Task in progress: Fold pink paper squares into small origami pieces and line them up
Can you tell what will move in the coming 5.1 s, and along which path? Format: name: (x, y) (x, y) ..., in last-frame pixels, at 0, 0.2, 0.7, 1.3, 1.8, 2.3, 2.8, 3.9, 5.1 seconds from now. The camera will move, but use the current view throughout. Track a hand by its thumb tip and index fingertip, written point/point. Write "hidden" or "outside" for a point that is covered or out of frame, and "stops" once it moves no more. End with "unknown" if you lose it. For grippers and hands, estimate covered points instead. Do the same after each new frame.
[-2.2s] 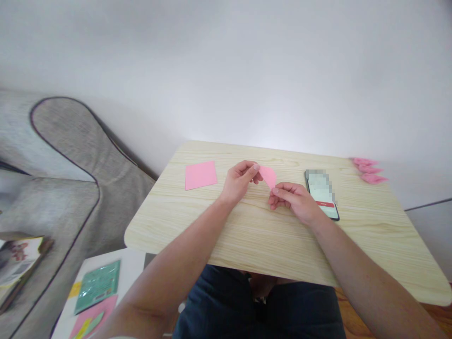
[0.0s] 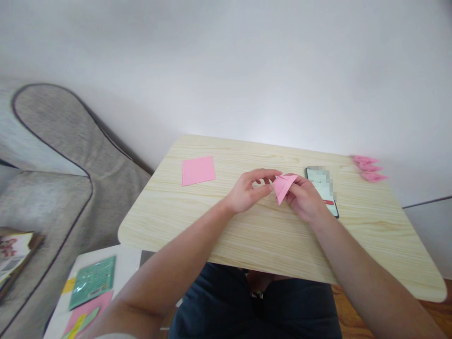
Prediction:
right hand: (279, 183)/(278, 180) (281, 184)/(278, 181) (277, 185)/(280, 177) (279, 184)/(288, 172) (280, 183)/(284, 173) (281, 183)/(279, 180) (282, 184)/(280, 181) (281, 184)/(280, 182) (281, 182)/(273, 181)

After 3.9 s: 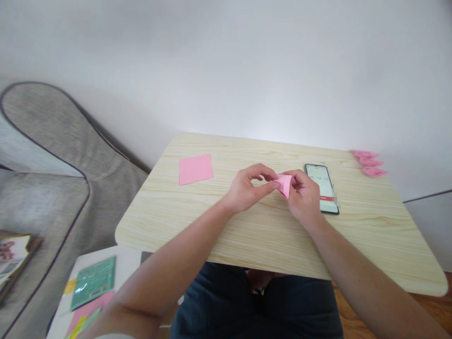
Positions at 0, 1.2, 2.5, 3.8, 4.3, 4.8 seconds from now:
folded pink origami paper: (284, 184) (278, 178) (275, 179) stops
left hand: (281, 186)/(278, 180) (275, 176)/(274, 169) (273, 175)/(266, 163) (273, 174)/(270, 168) stops

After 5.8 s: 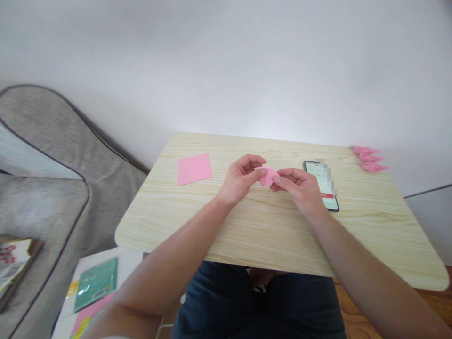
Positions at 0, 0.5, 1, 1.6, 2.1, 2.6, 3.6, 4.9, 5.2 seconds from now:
folded pink origami paper: (268, 176) (267, 175) (268, 171) (269, 173) (270, 175) (271, 175) (271, 189) (277, 174) (279, 174)
left hand: (269, 170)/(265, 164) (268, 171)/(264, 164) (265, 166)/(263, 164) (268, 168)/(266, 169) (272, 171)/(268, 171) (272, 171)/(269, 172) (270, 172)/(268, 173) (274, 177)/(272, 168) (277, 177)/(275, 166)
right hand: (275, 178)/(274, 176) (274, 179)/(271, 182) (276, 178)/(274, 179) (276, 179)/(275, 176) (275, 179)/(275, 180) (278, 177)/(277, 176) (280, 172)/(284, 169) (281, 173)/(284, 164) (280, 176)/(283, 164)

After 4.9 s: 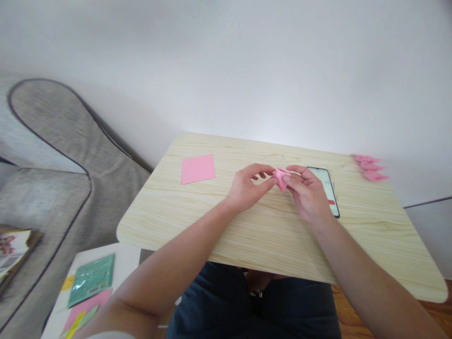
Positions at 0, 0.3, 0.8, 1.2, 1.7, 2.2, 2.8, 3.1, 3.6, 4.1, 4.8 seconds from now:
right hand: (285, 177)/(288, 169) (283, 179)/(287, 169) (283, 180)/(287, 167) (284, 181)/(286, 165) (283, 181)/(286, 168) (284, 183)/(287, 168) (283, 181)/(285, 168) (280, 182)/(282, 170) (284, 177)/(283, 171) (279, 181)/(279, 174) (285, 179)/(285, 174)

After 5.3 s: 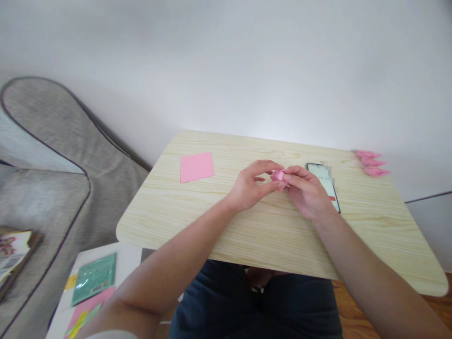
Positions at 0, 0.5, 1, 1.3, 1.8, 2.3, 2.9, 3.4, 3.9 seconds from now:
left hand: (285, 185)/(284, 169) (283, 184)/(283, 171) (282, 182)/(281, 173) (282, 182)/(281, 173) (280, 180)/(279, 170) (283, 178)/(278, 170) (282, 179)/(278, 171) (278, 175)/(275, 176) (276, 175)/(275, 178)

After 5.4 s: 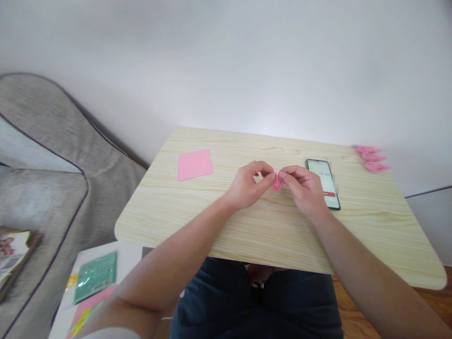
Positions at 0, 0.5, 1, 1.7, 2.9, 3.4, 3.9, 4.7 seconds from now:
left hand: (276, 175)/(274, 179) (275, 177)/(274, 182) (277, 181)/(274, 184) (277, 175)/(272, 178) (274, 179)/(272, 167) (277, 182)/(276, 168) (279, 179)/(276, 170) (272, 171)/(270, 168)

